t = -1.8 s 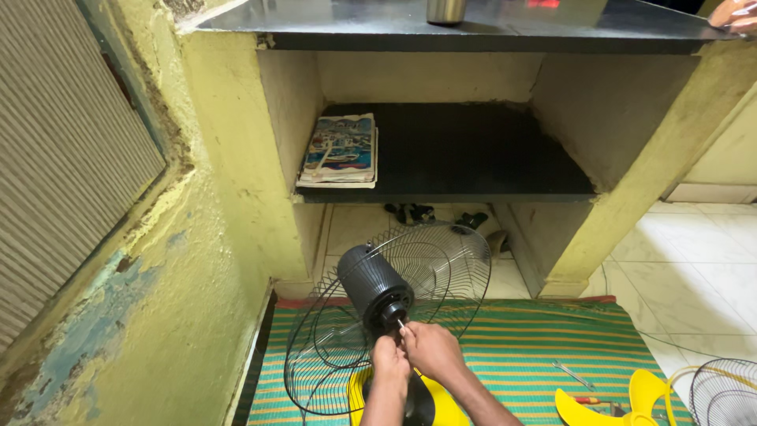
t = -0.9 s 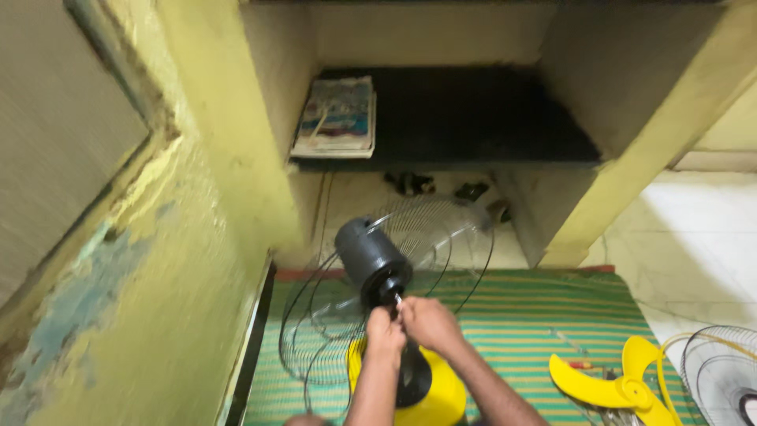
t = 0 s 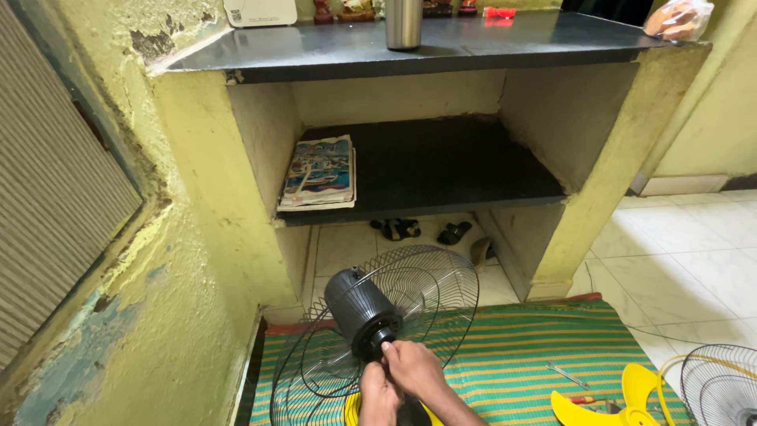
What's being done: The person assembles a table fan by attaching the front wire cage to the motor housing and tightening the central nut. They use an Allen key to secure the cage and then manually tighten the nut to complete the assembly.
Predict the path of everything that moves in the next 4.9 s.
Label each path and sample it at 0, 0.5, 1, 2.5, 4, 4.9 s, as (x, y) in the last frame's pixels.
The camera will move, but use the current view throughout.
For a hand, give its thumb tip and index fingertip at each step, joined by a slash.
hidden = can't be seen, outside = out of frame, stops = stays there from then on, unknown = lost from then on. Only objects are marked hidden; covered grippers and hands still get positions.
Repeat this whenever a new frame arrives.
table fan with black motor, wire cage and yellow base: (373, 329) (375, 332) (378, 333) (386, 344) (390, 342) (388, 333)
left hand: (385, 356)/(389, 348) (386, 362)/(389, 358) (384, 360)/(388, 354) (400, 374)/(397, 370) (379, 318)/(359, 281) (367, 286)/(354, 267)
right hand: (386, 346)/(390, 362) (387, 355)/(395, 359) (390, 358)/(398, 367) (399, 373)/(423, 349) (381, 362)/(418, 327) (376, 355)/(417, 311)

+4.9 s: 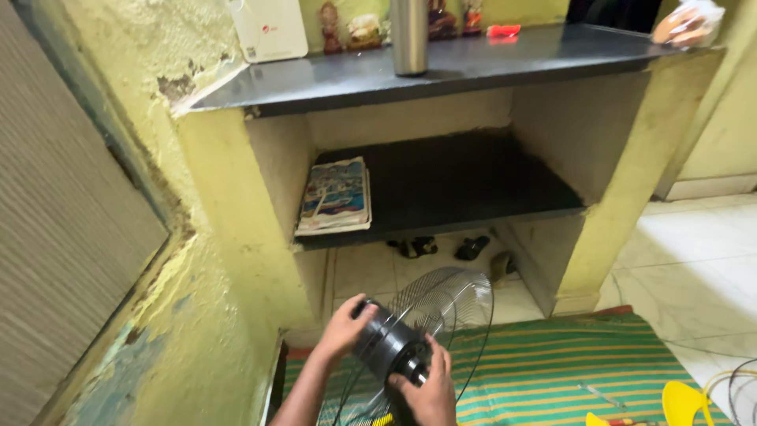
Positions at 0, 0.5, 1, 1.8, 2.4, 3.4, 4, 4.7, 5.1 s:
left hand: (379, 310)/(366, 290) (394, 389)/(381, 327) (380, 378)/(367, 330) (421, 413)/(408, 389) (415, 402)/(401, 377) (418, 421)/(409, 405) (400, 385)/(422, 382) (403, 390)/(421, 382) (401, 382)/(426, 379)
right hand: (392, 380)/(431, 333) (391, 385)/(430, 340) (416, 387)/(434, 347) (416, 383)/(430, 367) (419, 386)/(428, 371) (424, 386)/(432, 400) (416, 378)/(422, 394) (417, 385)/(428, 401) (417, 386)/(425, 399)

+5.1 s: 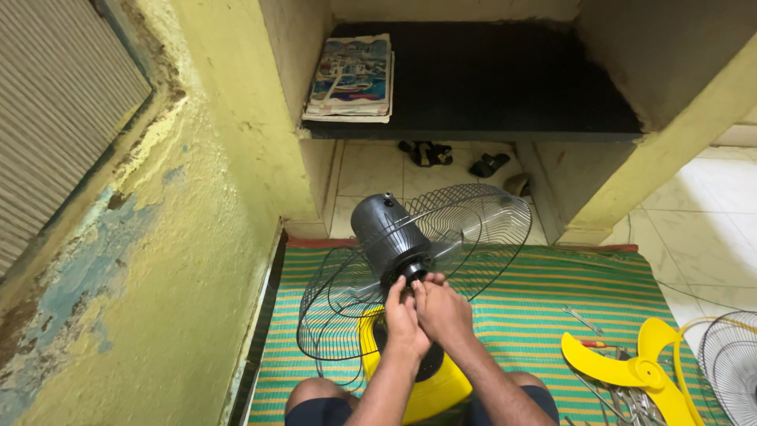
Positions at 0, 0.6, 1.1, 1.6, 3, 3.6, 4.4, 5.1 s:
left hand: (403, 278)/(428, 280) (402, 281)/(429, 275) (401, 282)/(428, 275) (401, 272)/(417, 272) (399, 271)/(428, 266) (404, 264)/(412, 266) (394, 272)/(422, 275) (395, 272)/(431, 262)

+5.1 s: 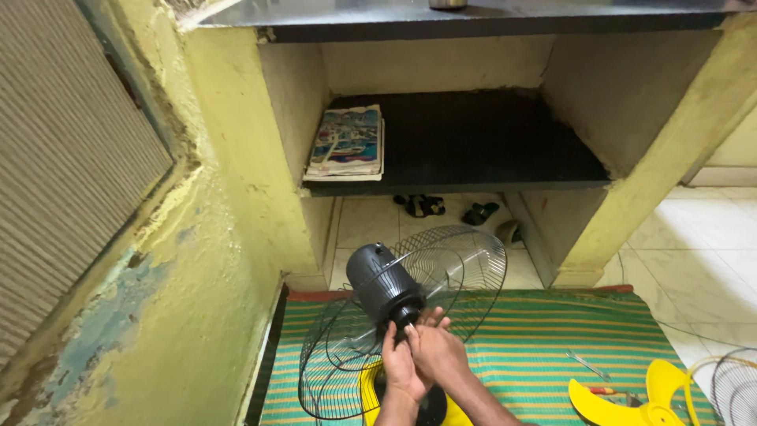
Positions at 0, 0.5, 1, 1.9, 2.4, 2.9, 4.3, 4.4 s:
table fan with black motor, wire cage and yellow base: (397, 304) (396, 306) (395, 302) (397, 299) (393, 295) (399, 294) (362, 303) (358, 303)
left hand: (393, 323)/(428, 312) (395, 317)/(420, 318) (392, 312)/(414, 316) (392, 312)/(418, 312) (403, 313)/(406, 323) (407, 281)/(387, 223) (292, 262)/(299, 243) (287, 263)/(295, 243)
right hand: (410, 329)/(418, 340) (410, 329)/(417, 339) (409, 325)/(416, 338) (409, 323)/(418, 334) (405, 324)/(413, 331) (401, 320)/(409, 330) (462, 393)/(455, 386) (460, 395)/(455, 385)

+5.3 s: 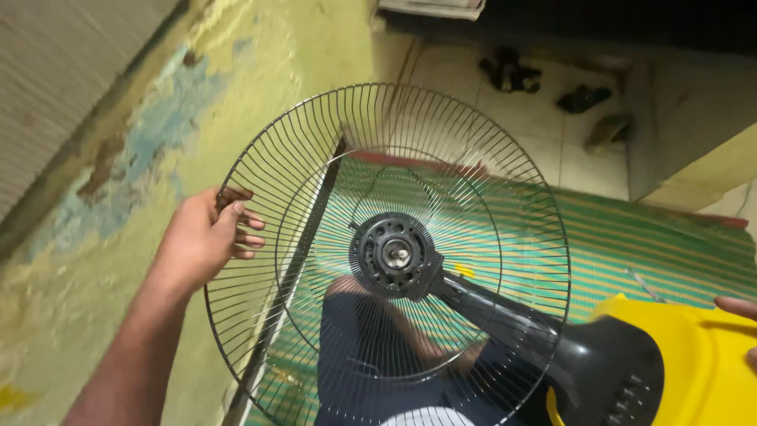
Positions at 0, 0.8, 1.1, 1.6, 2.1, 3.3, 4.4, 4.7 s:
table fan with black motor, wire cage and yellow base: (432, 272) (400, 350) (405, 347) (392, 355) (386, 360) (389, 359) (386, 353) (393, 363)
left hand: (237, 204)/(249, 199) (225, 314)/(234, 302) (226, 319)/(231, 296) (240, 330)/(209, 283) (353, 365)/(376, 288) (354, 374)/(377, 314) (372, 365)/(354, 318) (374, 366)/(387, 308)
right hand: (727, 349)/(700, 299) (614, 348)/(601, 266) (453, 378)/(421, 289) (403, 400)/(384, 292) (396, 402)/(389, 298) (398, 403)/(390, 298) (394, 400)/(384, 296) (401, 407)/(390, 299)

